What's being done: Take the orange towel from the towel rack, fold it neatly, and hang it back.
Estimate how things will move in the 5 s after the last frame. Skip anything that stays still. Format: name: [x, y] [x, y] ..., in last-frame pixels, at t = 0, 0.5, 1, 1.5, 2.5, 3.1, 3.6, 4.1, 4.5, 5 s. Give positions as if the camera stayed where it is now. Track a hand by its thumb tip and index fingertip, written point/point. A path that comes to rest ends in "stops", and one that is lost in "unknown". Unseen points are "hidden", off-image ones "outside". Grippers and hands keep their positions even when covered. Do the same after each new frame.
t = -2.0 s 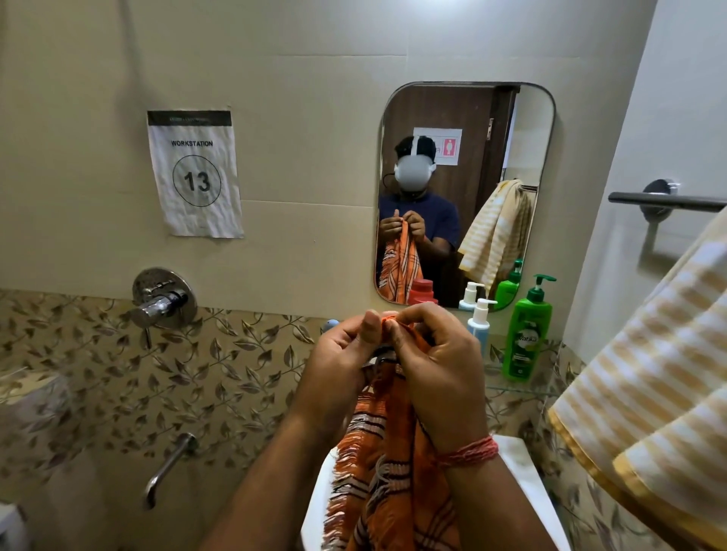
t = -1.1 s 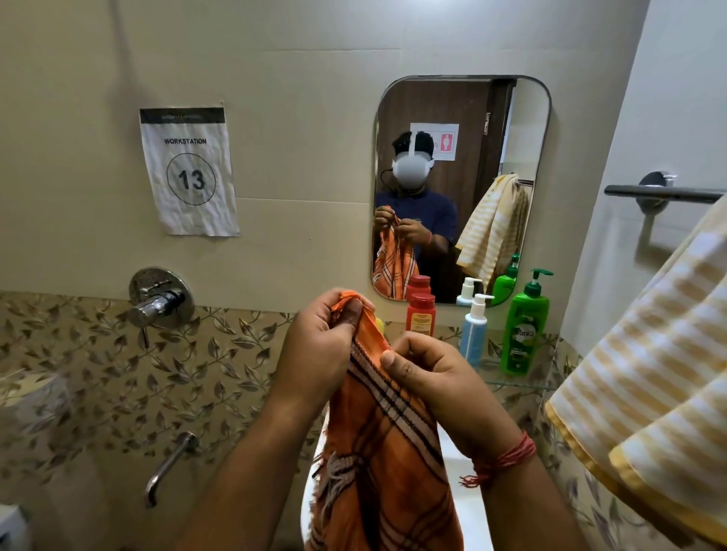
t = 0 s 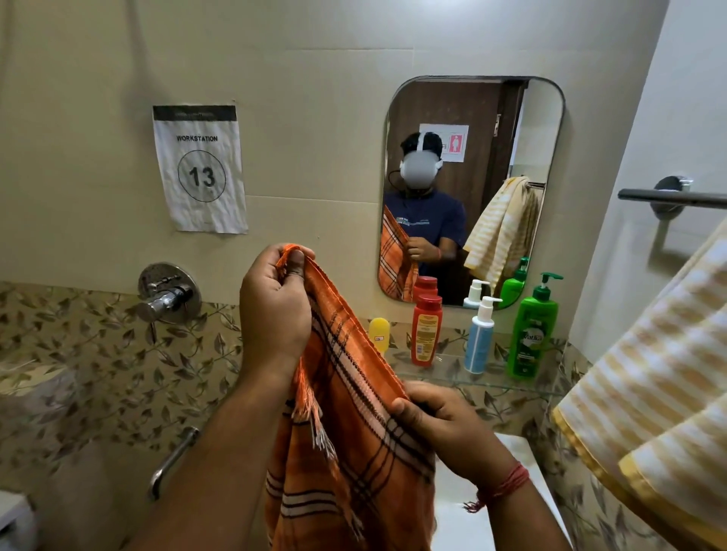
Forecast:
orange plaid towel: [354, 432] [359, 439] [390, 461] [416, 476] [357, 461] [385, 490] [430, 492] [407, 479] [373, 440] [395, 442]
left hand: [292, 246]/[309, 251] [290, 251]/[307, 255] [377, 307]/[369, 294] [413, 354]/[413, 349] [274, 283]/[273, 282] [357, 321]/[355, 320] [425, 391]/[424, 391] [389, 352]/[400, 375] [328, 328]/[346, 330] [328, 327]/[343, 334]
right hand: [392, 394]/[386, 409] [417, 405]/[399, 417] [415, 359]/[414, 380] [414, 351]/[415, 375] [416, 430]/[431, 454] [407, 387]/[412, 410] [407, 378]/[416, 406] [421, 395]/[421, 421] [453, 389]/[448, 406] [477, 360]/[477, 342]

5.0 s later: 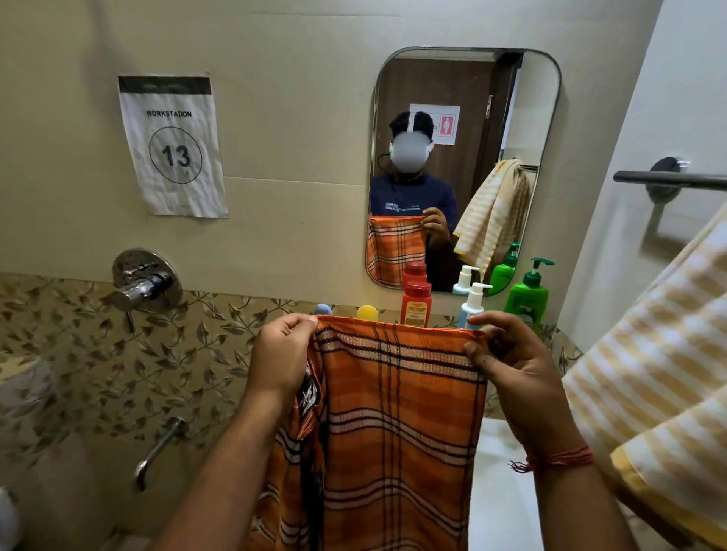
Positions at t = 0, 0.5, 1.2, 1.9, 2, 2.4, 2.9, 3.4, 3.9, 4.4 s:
orange plaid towel: [381, 437] [387, 458] [370, 476] [375, 474] [381, 472] [380, 474] [335, 453] [314, 463] [344, 454] [331, 459]
left hand: [310, 316]/[326, 324] [323, 301]/[328, 302] [381, 319]/[393, 314] [374, 334]/[390, 337] [372, 336]/[388, 336] [384, 352]/[393, 336] [293, 311]/[307, 306] [232, 305]/[239, 296] [210, 325]/[213, 311] [218, 307]/[225, 295]
right hand: [466, 350]/[467, 332] [466, 342]/[465, 333] [384, 360]/[381, 360] [377, 344]/[380, 342] [378, 341]/[385, 341] [385, 336]/[389, 336] [355, 429]/[353, 428] [388, 491]/[400, 500] [461, 377]/[465, 395] [467, 402]/[446, 387]

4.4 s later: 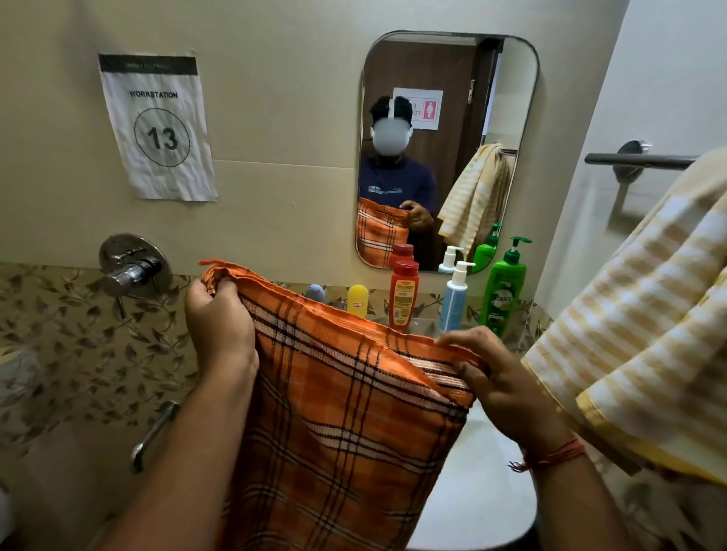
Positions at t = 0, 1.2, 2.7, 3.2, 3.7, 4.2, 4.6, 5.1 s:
orange plaid towel: [335, 415] [333, 458] [322, 434] [314, 423] [321, 419] [319, 414] [353, 416] [385, 402]
left hand: [223, 282]/[227, 272] [239, 283]/[244, 279] [208, 287]/[195, 275] [207, 284]/[197, 273] [206, 282]/[199, 273] [208, 284]/[210, 276] [231, 290]/[226, 288] [241, 276]/[250, 278]
right hand: [455, 362]/[436, 348] [408, 474]/[403, 474] [413, 430]/[418, 447] [427, 415]/[438, 433] [424, 409]/[431, 405] [429, 393]/[430, 396] [473, 338]/[476, 343] [517, 285]/[528, 261]

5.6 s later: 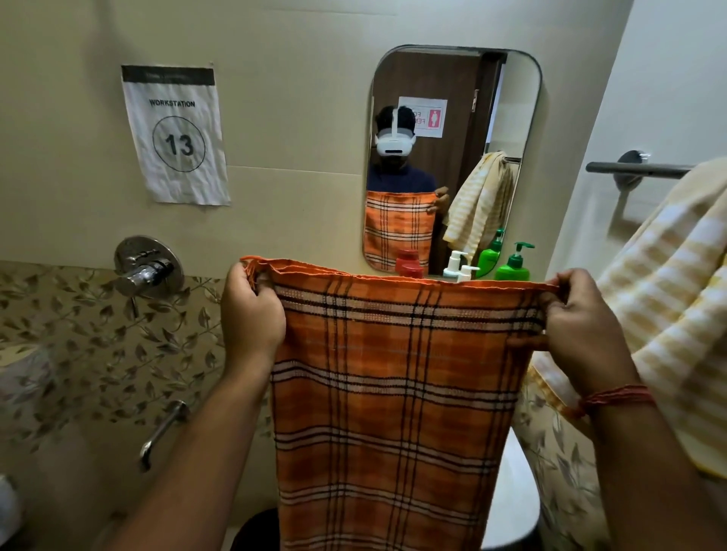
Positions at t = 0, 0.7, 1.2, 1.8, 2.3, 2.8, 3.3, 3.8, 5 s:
orange plaid towel: [392, 409] [383, 434] [392, 448] [406, 462] [398, 440] [427, 426] [416, 393] [397, 404] [393, 427]
left hand: [258, 274]/[260, 263] [242, 286]/[245, 286] [303, 294]/[312, 302] [390, 319]/[403, 314] [354, 317]/[352, 299] [375, 317]/[362, 289] [394, 314]/[391, 295] [376, 309]/[370, 304] [385, 332]/[364, 325]
right hand: [548, 292]/[539, 287] [530, 314]/[531, 303] [473, 348]/[460, 323] [400, 315]/[414, 298] [471, 340]/[471, 325] [482, 293]/[504, 262] [447, 361]/[444, 329] [426, 380]/[421, 345] [434, 357]/[461, 312]

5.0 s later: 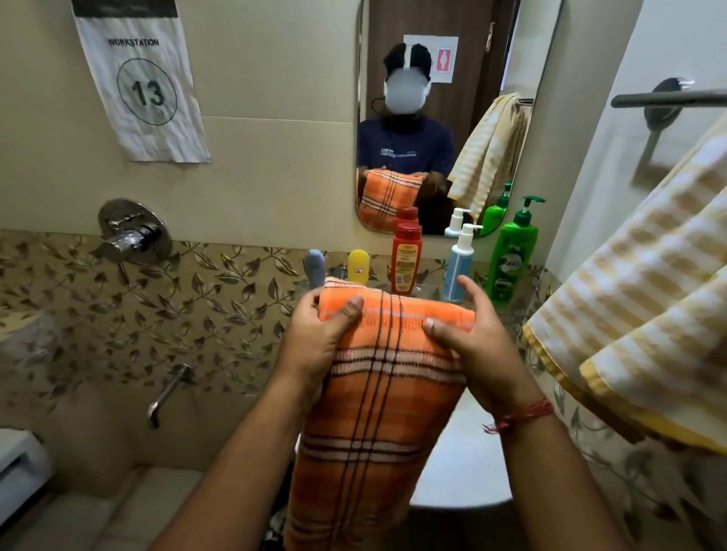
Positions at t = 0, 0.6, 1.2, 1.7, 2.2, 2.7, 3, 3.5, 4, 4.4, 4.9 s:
orange plaid towel: [375, 398] [398, 399] [376, 357] [361, 349] [391, 299] [569, 141] [676, 112] [651, 158] [646, 151] [651, 161] [643, 165]
left hand: [365, 298]/[346, 289] [360, 334]/[334, 259] [334, 281]/[326, 228] [318, 275]/[336, 237] [359, 209]/[372, 188] [547, 53]/[547, 30] [716, 24]/outside [693, 51]/[676, 85] [659, 45]/[681, 43] [664, 35]/[685, 46] [654, 113]/[672, 79]
right hand: [421, 324]/[454, 274] [416, 313]/[451, 262] [423, 299]/[442, 249] [428, 293]/[424, 275] [449, 206]/[447, 191] outside outside [663, 49]/[674, 65] [676, 73]/[681, 112] [618, 116]/[641, 121] [629, 109]/[686, 84]

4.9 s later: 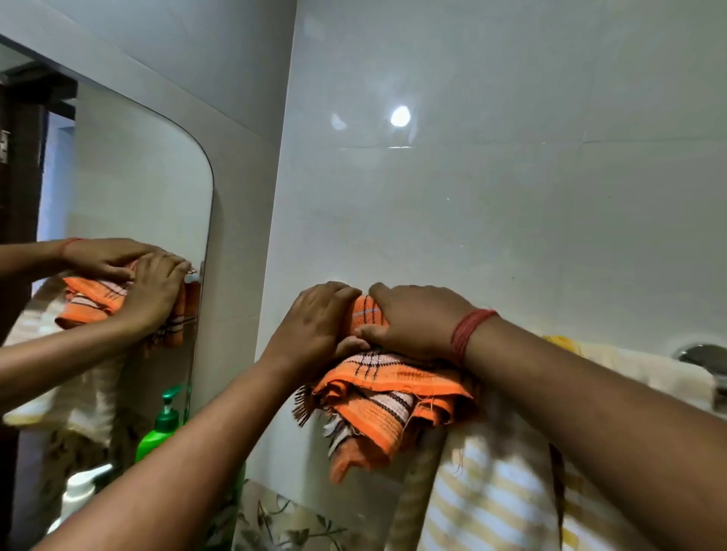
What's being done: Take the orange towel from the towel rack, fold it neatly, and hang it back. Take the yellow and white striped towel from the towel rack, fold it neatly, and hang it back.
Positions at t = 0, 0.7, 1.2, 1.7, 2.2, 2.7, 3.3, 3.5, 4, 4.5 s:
orange plaid towel: [381, 381] [388, 381] [380, 364] [378, 369] stops
yellow and white striped towel: [534, 477] [534, 477] [534, 477] [534, 477] [548, 455] [587, 497] outside outside hidden hidden
left hand: [373, 331]/[355, 292] [381, 330]/[366, 296] [358, 424]/[341, 365] [404, 537]/[396, 451] [624, 466]/[575, 407] outside/[694, 525] outside unknown
right hand: [355, 328]/[374, 302] [377, 349]/[387, 276] [370, 452]/[360, 402] outside/[408, 543] [610, 450]/[658, 406] outside outside unknown

